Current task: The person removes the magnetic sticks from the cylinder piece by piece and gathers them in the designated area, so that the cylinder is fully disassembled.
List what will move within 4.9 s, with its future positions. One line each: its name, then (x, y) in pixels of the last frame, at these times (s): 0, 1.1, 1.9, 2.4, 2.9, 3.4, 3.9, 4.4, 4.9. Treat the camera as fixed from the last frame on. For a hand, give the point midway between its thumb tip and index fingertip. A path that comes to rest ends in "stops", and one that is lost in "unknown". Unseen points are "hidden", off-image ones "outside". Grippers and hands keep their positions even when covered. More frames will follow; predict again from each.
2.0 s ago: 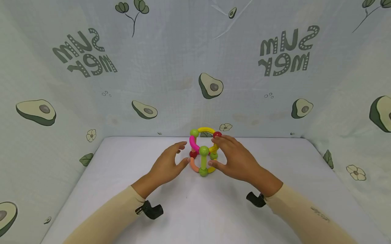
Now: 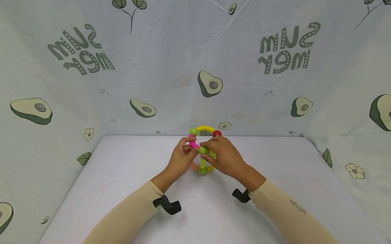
pink curved magnetic stick: (193, 144) (189, 144) (187, 142) (187, 142) (187, 142) (187, 142) (186, 144) (186, 149) (187, 153)
green magnetic ball: (194, 131) (194, 131) (194, 131) (194, 131) (194, 131) (194, 131) (192, 132) (189, 137) (188, 140)
peach straight magnetic stick: (193, 143) (193, 143) (193, 143) (193, 143) (193, 143) (193, 143) (191, 144) (189, 148) (189, 152)
yellow curved magnetic stick: (206, 128) (206, 128) (206, 128) (206, 128) (206, 128) (206, 128) (204, 129) (199, 130) (197, 131)
left hand: (204, 145) (196, 145) (192, 147) (194, 150) (193, 155) (196, 155) (195, 156) (193, 163) (193, 167)
right hand: (208, 153) (209, 154) (209, 155) (211, 151) (232, 154) (220, 171) stops

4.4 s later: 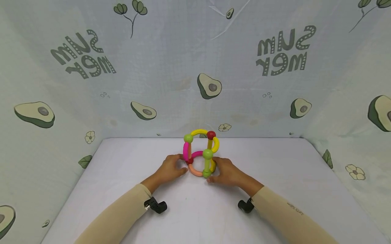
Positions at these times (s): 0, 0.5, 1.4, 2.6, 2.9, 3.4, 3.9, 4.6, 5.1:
pink curved magnetic stick: (186, 150) (187, 154) (195, 159) (207, 159) (208, 159) (208, 159) (210, 161) (210, 167) (210, 165)
green magnetic ball: (189, 138) (188, 141) (189, 148) (197, 155) (197, 154) (199, 155) (202, 155) stops
peach straight magnetic stick: (189, 150) (189, 153) (190, 160) (199, 165) stops
yellow curved magnetic stick: (199, 131) (197, 133) (190, 136) (188, 145) stops
left hand: (193, 164) (193, 168) (195, 175) (204, 182) (199, 172) (206, 160) (211, 158) stops
right hand: (217, 171) (218, 170) (223, 166) (223, 160) (224, 159) (219, 162) (219, 161) (215, 169) (214, 170)

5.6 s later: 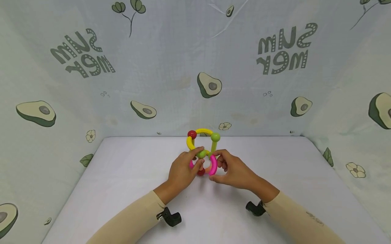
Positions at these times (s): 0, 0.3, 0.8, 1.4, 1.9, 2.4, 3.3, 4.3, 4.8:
pink curved magnetic stick: (214, 165) (222, 166) (233, 168) (244, 171) (249, 172) (253, 174) stops
left hand: (211, 156) (211, 157) (211, 158) (210, 159) (210, 159) (210, 159) (205, 154) (202, 148) (202, 148)
right hand: (219, 169) (227, 169) (239, 171) (250, 173) (256, 174) (259, 177) (256, 168) (218, 158) (207, 156)

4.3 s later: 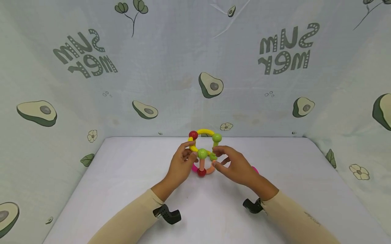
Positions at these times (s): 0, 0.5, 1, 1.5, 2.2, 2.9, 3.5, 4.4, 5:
green magnetic ball: (202, 154) (202, 154) (202, 153) (203, 153) (204, 153) (203, 153) (203, 153) (206, 151) (223, 146)
left hand: (203, 149) (204, 148) (203, 148) (198, 148) (195, 150) (204, 164) (211, 164) stops
right hand: (220, 158) (209, 156) (208, 155) (208, 155) (208, 155) (208, 154) (208, 155) (211, 152) (231, 147)

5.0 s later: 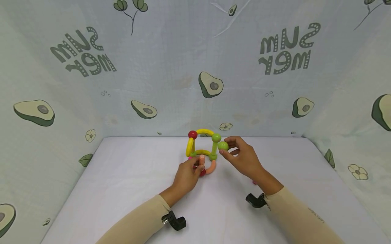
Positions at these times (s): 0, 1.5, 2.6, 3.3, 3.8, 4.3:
green magnetic ball: (223, 146) (232, 141) stops
left hand: (211, 165) (211, 165) (211, 165) (211, 165) (210, 168) (209, 173)
right hand: (231, 147) (241, 142) (242, 143) (239, 148) (223, 165) (211, 170)

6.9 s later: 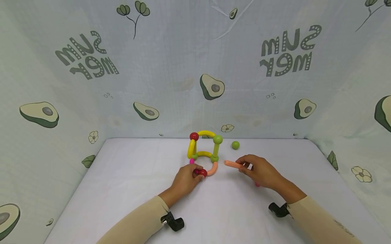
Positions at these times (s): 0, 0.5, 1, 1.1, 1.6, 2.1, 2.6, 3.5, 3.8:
peach straight magnetic stick: (235, 165) (246, 164) (254, 163) (257, 163) (265, 163) (271, 165) (273, 167) (274, 171) (273, 171)
right hand: (246, 169) (258, 168) (268, 165) (270, 165) (279, 166) (284, 168) (288, 169) (287, 171) (278, 168)

